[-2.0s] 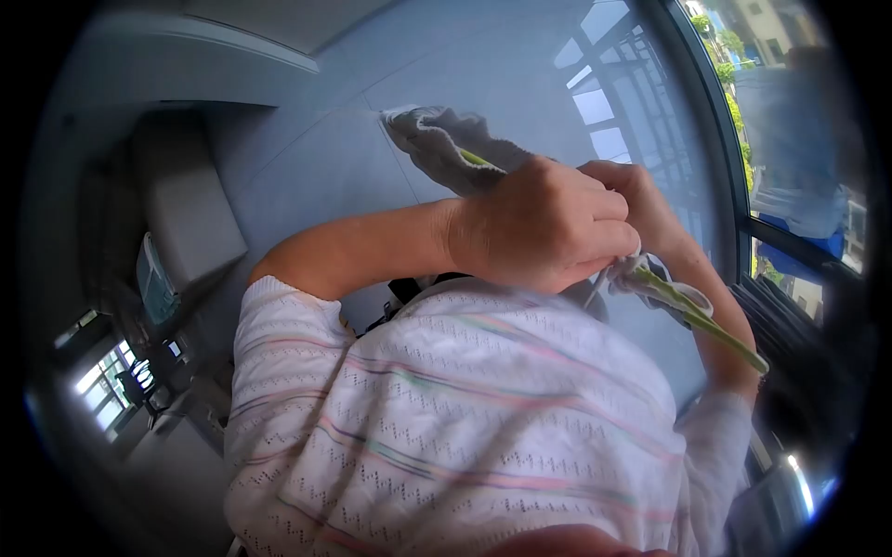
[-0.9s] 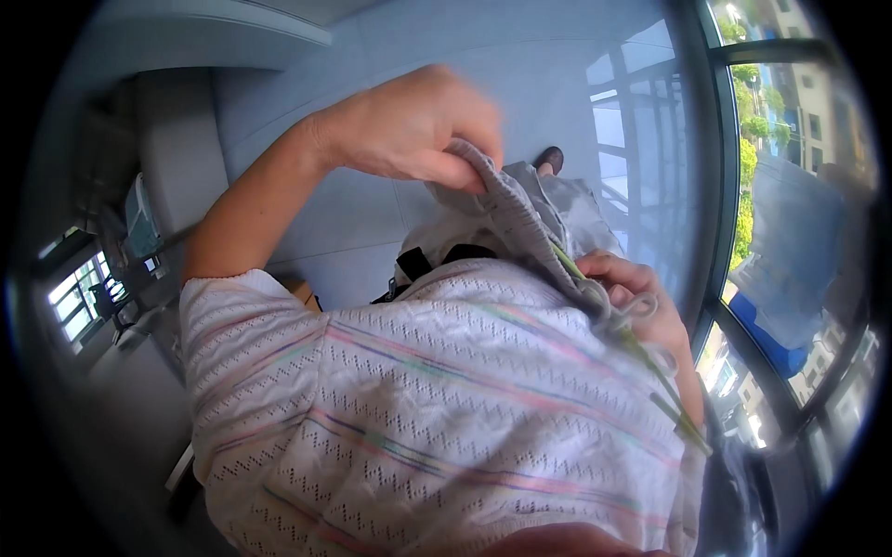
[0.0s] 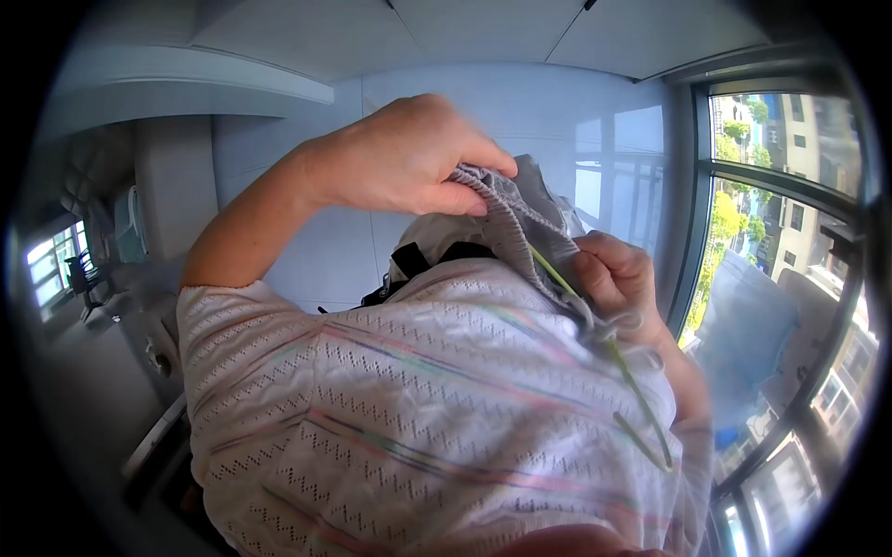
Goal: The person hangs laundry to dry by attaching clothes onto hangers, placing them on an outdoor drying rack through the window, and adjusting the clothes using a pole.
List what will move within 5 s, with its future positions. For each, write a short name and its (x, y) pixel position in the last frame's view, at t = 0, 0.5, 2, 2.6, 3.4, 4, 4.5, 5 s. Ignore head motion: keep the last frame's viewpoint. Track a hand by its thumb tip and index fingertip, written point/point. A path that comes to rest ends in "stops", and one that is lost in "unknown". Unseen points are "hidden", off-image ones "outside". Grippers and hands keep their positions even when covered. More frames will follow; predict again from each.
gray drawstring shorts: (530, 223) (569, 90) outside outside outside outside outside outside
green wire hanger: (609, 341) (665, 200) outside outside outside outside outside outside
left hand: (471, 211)/(500, 182) (513, 77)/(510, 66) outside outside outside outside outside outside
right hand: (582, 256)/(567, 253) (605, 134)/(587, 147) outside outside outside outside outside unknown

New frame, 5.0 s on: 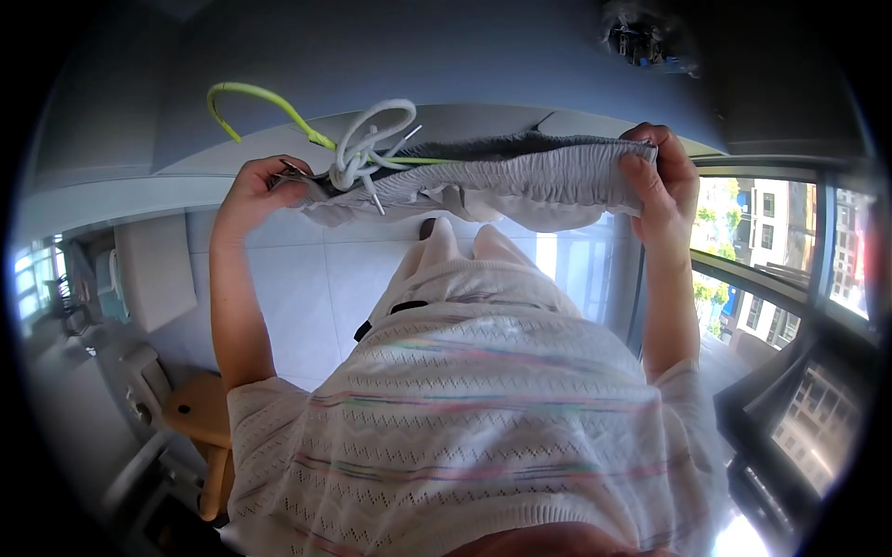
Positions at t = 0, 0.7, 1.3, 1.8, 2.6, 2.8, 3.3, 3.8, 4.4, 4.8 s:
gray drawstring shorts: (481, 184) (543, 197) (527, 169) (512, 166) (508, 156) (512, 153) (513, 154) (514, 150) (505, 153) (499, 154)
green wire hanger: (328, 143) (379, 156) (366, 139) (333, 170) (341, 163) (344, 161) (339, 160) (338, 158) (330, 152) (322, 149)
metal clothes clip: (290, 173) (319, 160) (351, 148) (316, 178) (318, 163) (321, 163) (319, 163) (320, 153) (306, 156) (298, 152)
metal clothes clip: hidden hidden hidden hidden hidden hidden hidden (640, 44) (618, 63) (585, 115)
left hand: (301, 189)/(306, 175) (505, 171)/(511, 120) (516, 165)/(522, 134) (498, 165)/(489, 149) (493, 159)/(490, 142) (495, 156)/(489, 143) (495, 154)/(486, 149) (495, 156)/(491, 142) (492, 154)/(488, 140) (492, 149)/(485, 138)
right hand: (628, 157)/(628, 144) (611, 175)/(624, 162) (617, 172)/(625, 158) (587, 158)/(590, 135) (640, 55)/(639, 53) (625, 40)/(629, 43) (628, 52)/(628, 48) (630, 66)/(627, 55) (635, 53)/(617, 45) (597, 102)/(585, 92)

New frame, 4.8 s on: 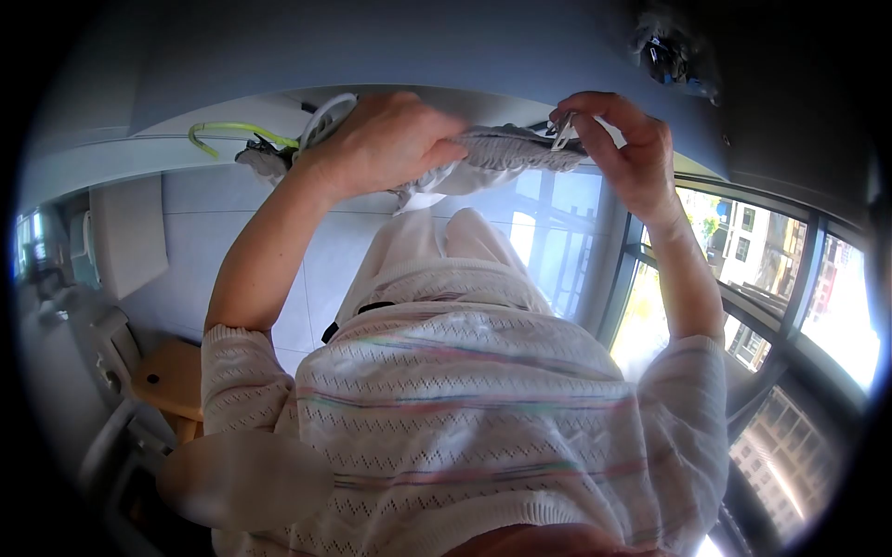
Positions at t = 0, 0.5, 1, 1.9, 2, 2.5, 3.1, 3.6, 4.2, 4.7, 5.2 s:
gray drawstring shorts: (467, 159) (456, 159) (358, 157) (490, 363) (478, 391) (430, 399) (471, 300) (397, 319) (395, 363) (436, 336) (559, 330)
green wire hanger: (286, 142) (276, 132) (402, 146) (528, 423) (507, 456) (418, 477) (453, 436) (407, 395) (448, 429) (466, 399) hidden
metal clothes clip: (261, 145) (248, 137) (306, 141) (508, 467) (480, 490) (379, 490) (370, 398) (314, 366) (349, 427) hidden hidden
metal clothes clip: (563, 131) (543, 134) (544, 213) (538, 323) (529, 373) (532, 374) (534, 376) (499, 368) (501, 375) (504, 357) hidden
left hand: (460, 153)/(454, 140) (449, 150)/(448, 136) (545, 230)/(566, 202) (490, 244)/(508, 236) (480, 285)/(494, 281) (474, 280)/(479, 281) (536, 222)/(539, 229) (464, 337)/(467, 350) (436, 421)/(445, 421) (458, 382)/(468, 388) (552, 252)/(583, 248)
right hand: (578, 119)/(567, 107) (565, 147)/(558, 124) (400, 188)/(398, 146) (580, 467)/(555, 455) (549, 504)/(531, 492) (432, 531)/(424, 516) (459, 496)/(463, 484) (403, 464)/(415, 438) (406, 419)/(430, 424) (467, 378)/(469, 374) (599, 389)/(603, 387)

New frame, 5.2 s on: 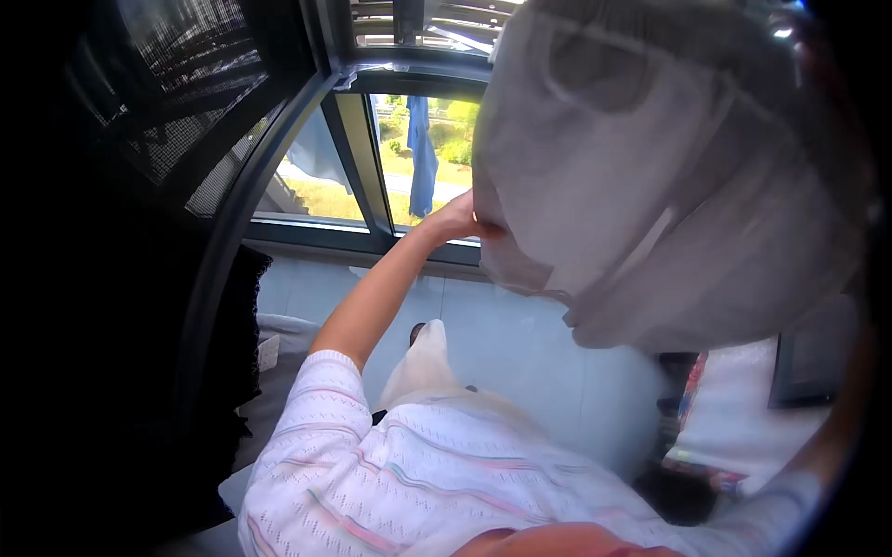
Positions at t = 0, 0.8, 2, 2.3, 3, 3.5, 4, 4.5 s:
gray drawstring shorts: (655, 181) (579, 57) (503, 152) (489, 143) (480, 144) (478, 144) (490, 142) (469, 137)
green wire hanger: hidden hidden (497, 124) (488, 109) (480, 103) (472, 109) (478, 109) (473, 95)
left hand: (510, 221)/(511, 183) (558, 4)/(565, 7) (476, 76)/(472, 79) (473, 86)/(467, 89) (471, 90)/(470, 85) (468, 91)/(463, 89) (467, 83)/(464, 88) (463, 84)/(460, 87)
right hand: (743, 55)/(736, 60) outside (498, 126)/(500, 128) (482, 116)/(480, 119) (471, 110)/(469, 112) (470, 117)/(469, 121) (476, 121)/(478, 123) (470, 121)/(470, 121)

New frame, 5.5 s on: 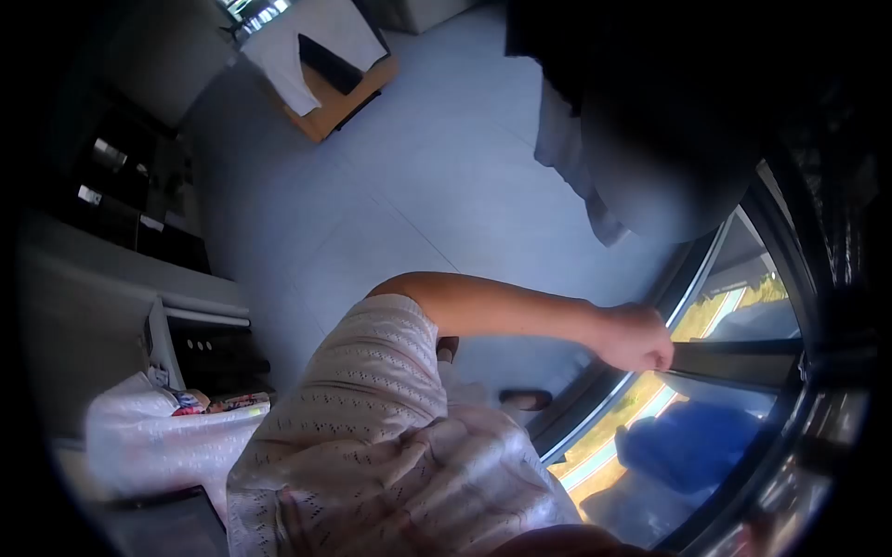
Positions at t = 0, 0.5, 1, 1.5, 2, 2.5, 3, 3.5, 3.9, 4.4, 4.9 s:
beige shorts: (318, 35) (318, 35) (318, 35) (318, 35) (318, 35) (320, 54) (318, 51) (317, 47) (315, 41) (319, 31) (323, 25)
light blue wire hanger: hidden hidden hidden hidden hidden hidden (255, 2) outside outside outside outside
left hand: (654, 366)/(661, 373) (349, 209)/(361, 205) (295, 123)/(302, 121) (261, 112)/(265, 112) (233, 41)/(234, 39) (229, 24)/(227, 28) (222, 25)/(220, 28) (223, 25)/(223, 27) (225, 21)/(227, 22) (231, 3)/(232, 5) outside
right hand: (752, 468)/(750, 467) (549, 282)/(554, 290) (433, 79)/(438, 83) (296, 15)/(301, 15) outside outside outside outside outside outside outside

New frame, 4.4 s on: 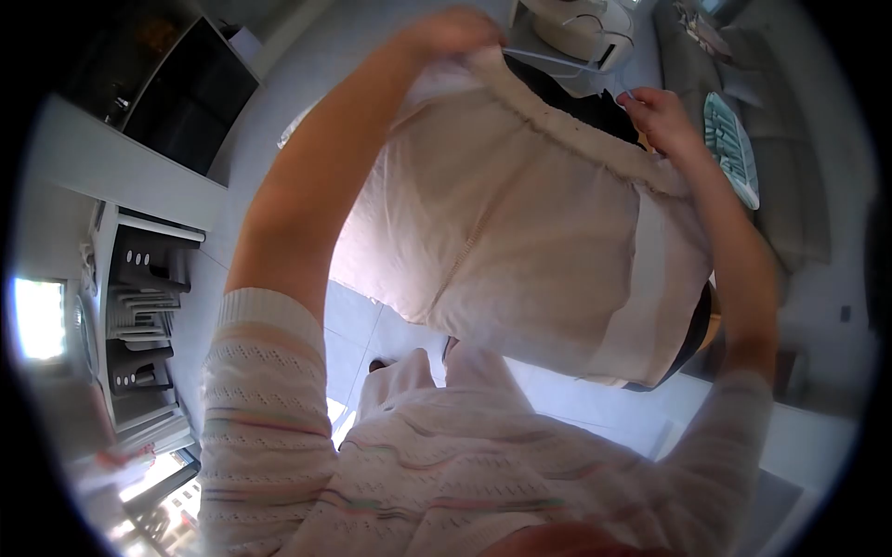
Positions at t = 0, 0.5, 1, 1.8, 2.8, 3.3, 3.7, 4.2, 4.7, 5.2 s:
beige shorts: (530, 223) (537, 239) (501, 174) (143, 442) (135, 489) (139, 482) (157, 499) (176, 514) (228, 505) (229, 497)
light blue wire hanger: (592, 68) (637, 54) (196, 332) hidden hidden hidden (149, 545) (159, 538) (196, 536) hidden
left hand: (498, 45)/(499, 45) (591, 67)/(573, 72) (172, 44)/(196, 15) (210, 529)/(198, 534) (180, 519)/(170, 505) (154, 525)/(147, 518) unknown
right hand: (622, 102)/(619, 108) (645, 99)/(637, 102) outside unknown

